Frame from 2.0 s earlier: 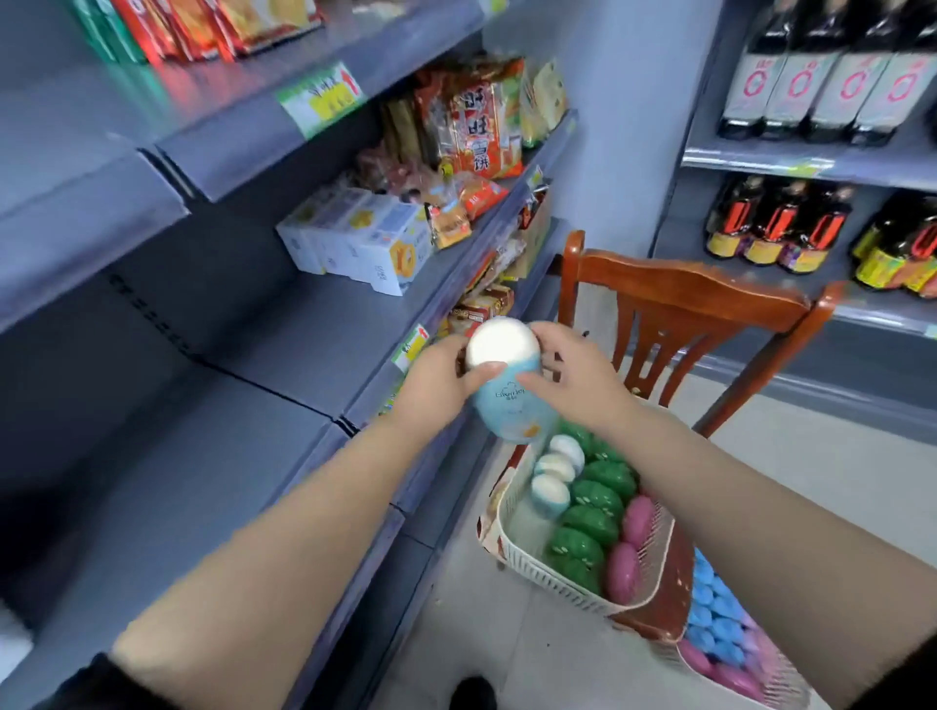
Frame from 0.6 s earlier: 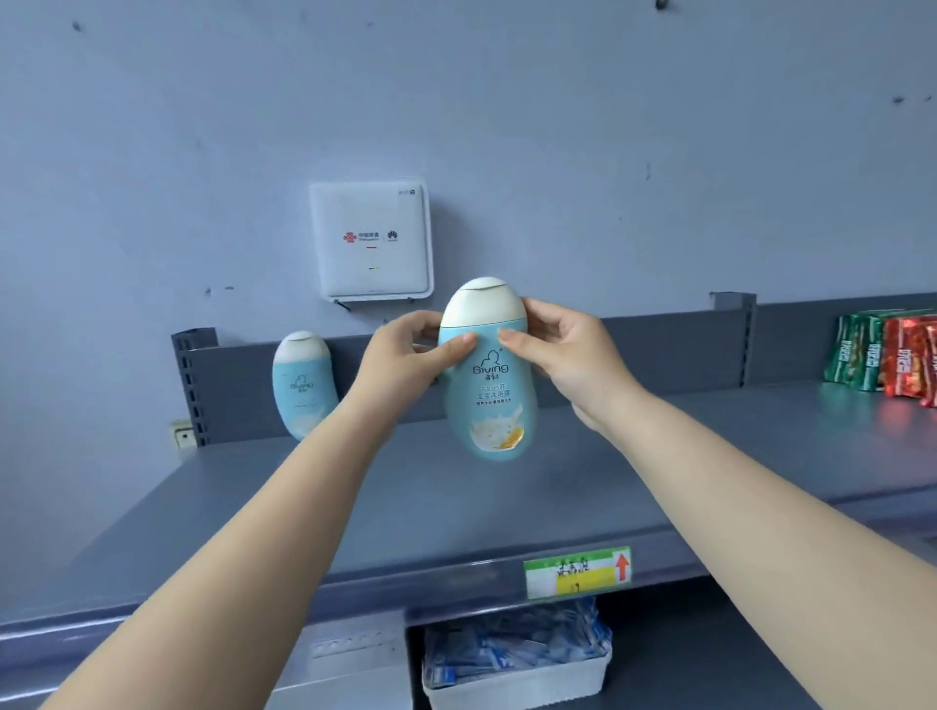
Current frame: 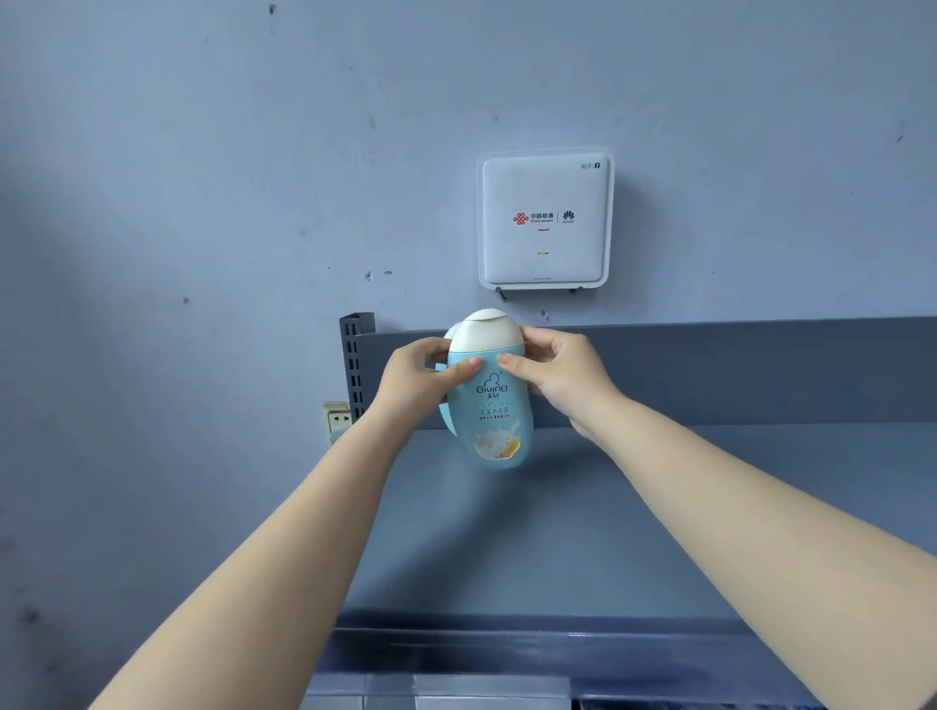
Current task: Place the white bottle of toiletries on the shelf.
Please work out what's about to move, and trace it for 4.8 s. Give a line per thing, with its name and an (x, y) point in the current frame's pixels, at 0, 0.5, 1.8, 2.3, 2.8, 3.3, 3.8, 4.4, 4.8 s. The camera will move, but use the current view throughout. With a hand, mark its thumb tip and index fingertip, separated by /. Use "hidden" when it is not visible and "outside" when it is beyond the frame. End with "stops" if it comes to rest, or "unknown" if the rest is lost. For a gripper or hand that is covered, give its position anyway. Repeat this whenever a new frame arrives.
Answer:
light blue bottle with white cap and yellow label picture: (489, 389) (463, 394) (464, 391) stops
left hand: (477, 359)/(468, 350) (457, 371)/(449, 362) (457, 364)/(449, 350) (504, 344)/(498, 349) outside outside unknown
right hand: (495, 359)/(493, 330) (472, 374)/(468, 351) (475, 394)/(476, 358) (568, 356)/(574, 358) outside outside unknown

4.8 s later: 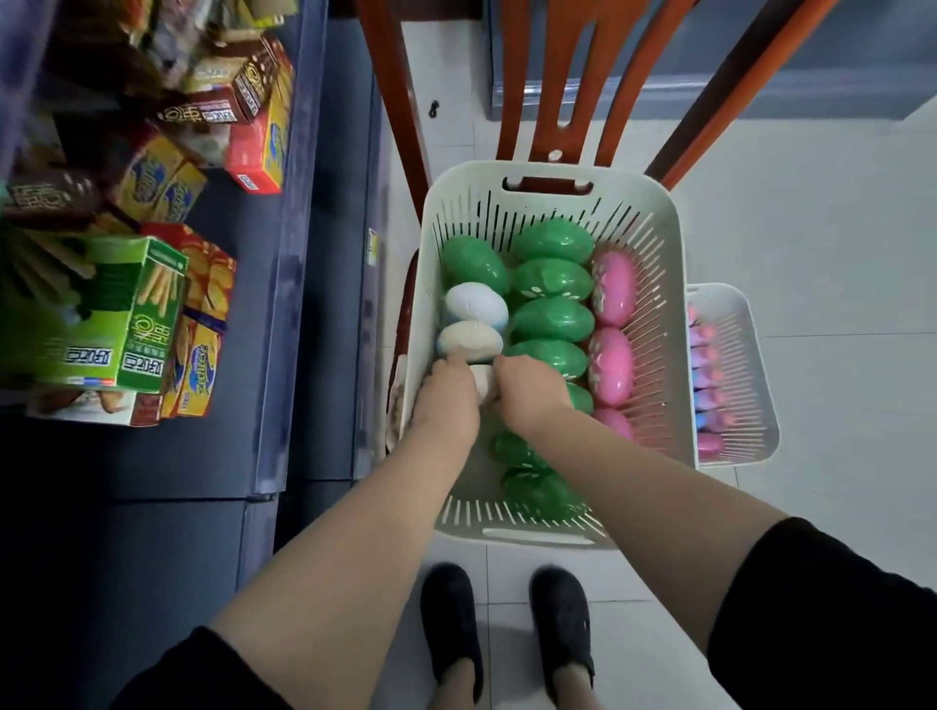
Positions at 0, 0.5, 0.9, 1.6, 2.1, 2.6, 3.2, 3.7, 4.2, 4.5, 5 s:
light blue bottle with white cap and yellow label picture: (480, 384) (497, 321) hidden hidden hidden hidden hidden hidden hidden hidden hidden
left hand: (453, 376)/(449, 356) (493, 317)/(463, 266) unknown
right hand: (507, 386)/(502, 379) (500, 343)/(518, 265) unknown

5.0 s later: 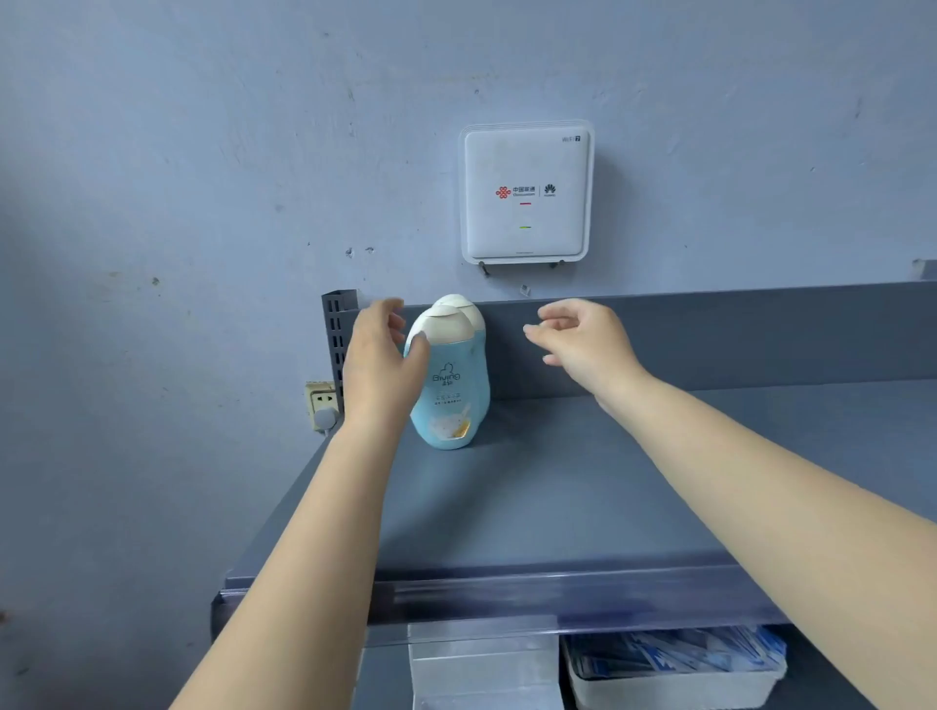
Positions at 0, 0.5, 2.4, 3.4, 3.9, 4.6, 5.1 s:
light blue bottle with white cap and yellow label picture: hidden hidden outside hidden hidden outside (558, 369)
left hand: (418, 333)/(403, 301) (903, 382)/(882, 377) outside unknown
right hand: (522, 327)/(533, 314) outside outside unknown

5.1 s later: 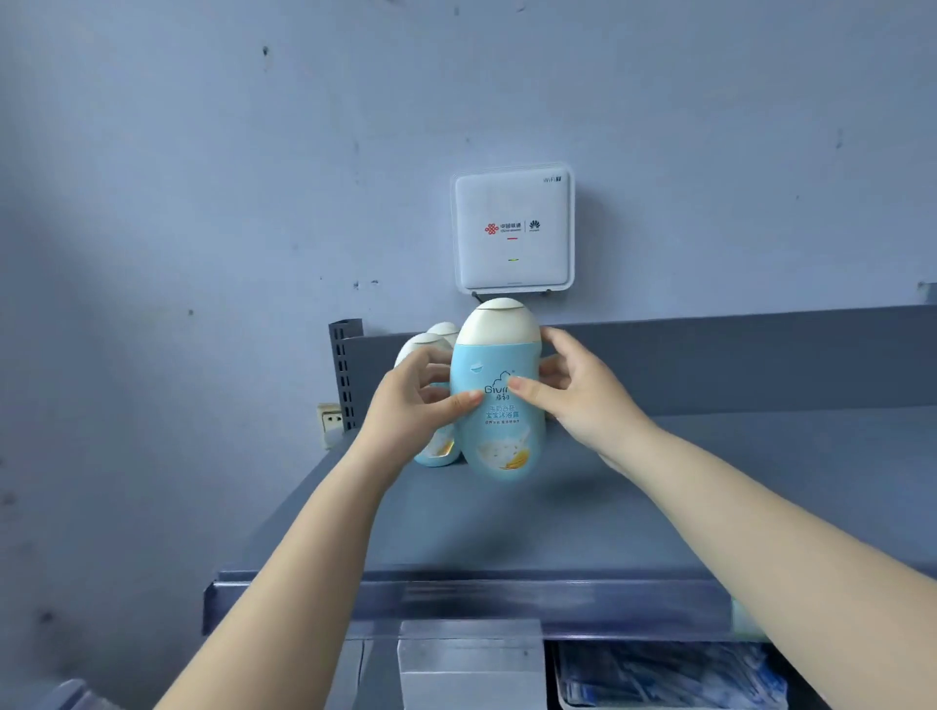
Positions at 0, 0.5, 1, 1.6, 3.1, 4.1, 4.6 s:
light blue bottle with white cap and yellow label picture: (499, 389) (458, 410) (453, 410) (420, 395) stops
left hand: (483, 392)/(469, 367) (426, 410)/(411, 392) (419, 411)/(405, 387) (542, 376)/(541, 367) unknown
right hand: (502, 378)/(514, 333) (440, 401)/(450, 362) (432, 403)/(449, 365) (602, 378)/(614, 367) unknown

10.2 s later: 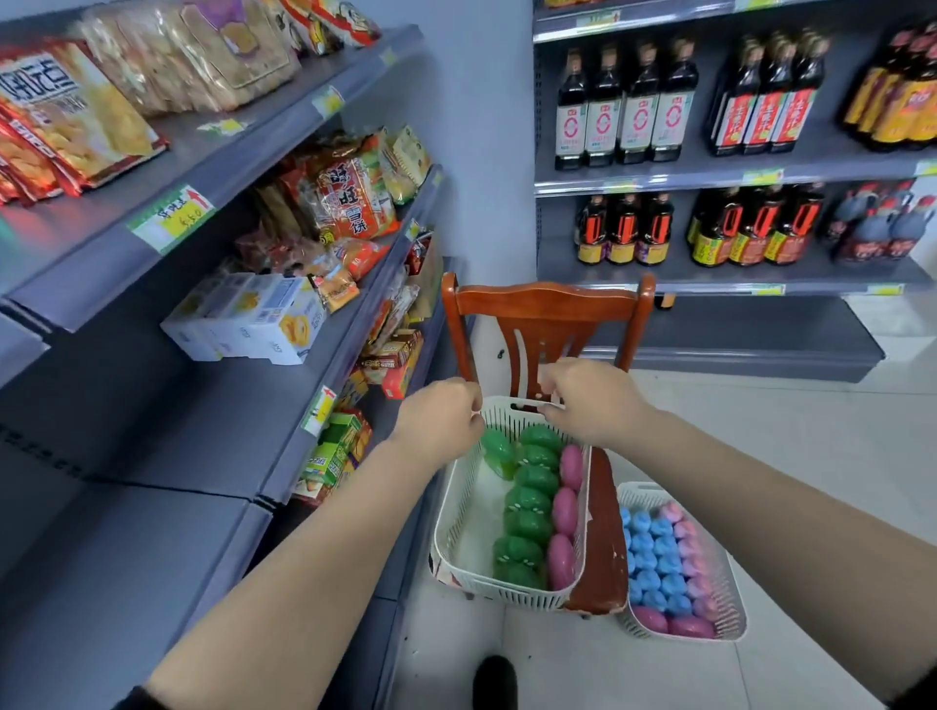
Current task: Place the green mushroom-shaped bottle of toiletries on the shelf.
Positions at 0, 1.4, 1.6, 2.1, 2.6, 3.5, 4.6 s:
green mushroom-shaped bottle: (499, 452) (497, 441) (499, 426) (443, 362) (104, 397) hidden hidden
left hand: (474, 406)/(474, 405) (507, 442)/(500, 435) (519, 434)/(500, 416) (453, 354)/(432, 331) (78, 366)/(55, 318) unknown
right hand: (538, 395)/(543, 381) (503, 438)/(501, 433) (510, 427)/(502, 419) (455, 359)/(450, 347) (118, 409)/(99, 336) unknown

